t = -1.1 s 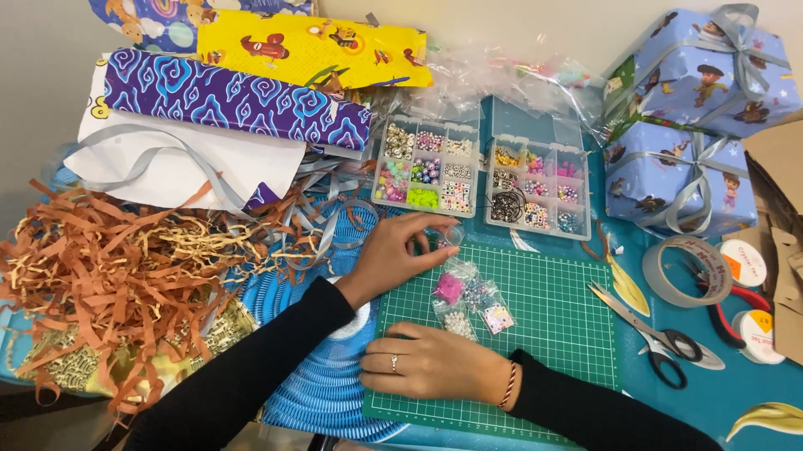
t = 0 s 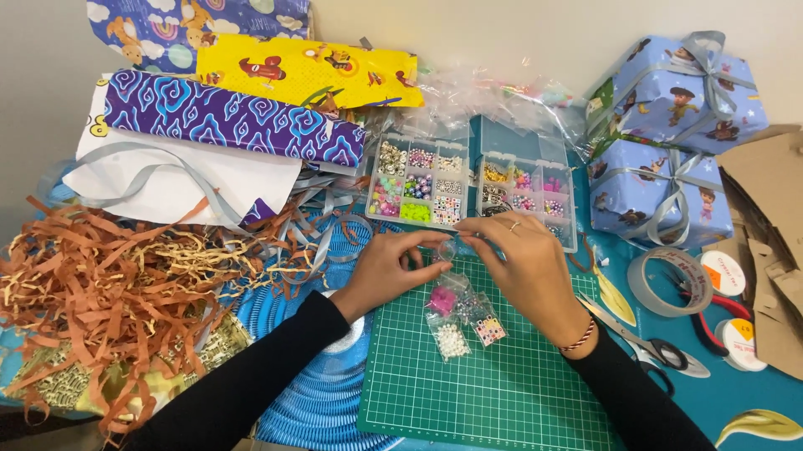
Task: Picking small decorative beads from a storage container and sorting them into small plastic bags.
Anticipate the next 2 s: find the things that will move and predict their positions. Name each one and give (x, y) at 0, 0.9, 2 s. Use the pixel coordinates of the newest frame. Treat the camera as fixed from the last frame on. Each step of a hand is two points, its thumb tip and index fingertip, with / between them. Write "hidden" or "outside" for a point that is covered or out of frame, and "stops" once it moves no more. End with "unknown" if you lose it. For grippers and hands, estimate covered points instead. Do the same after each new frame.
right hand: (472, 235)/(461, 224) (526, 202)/(526, 200) (528, 195)/(527, 188)

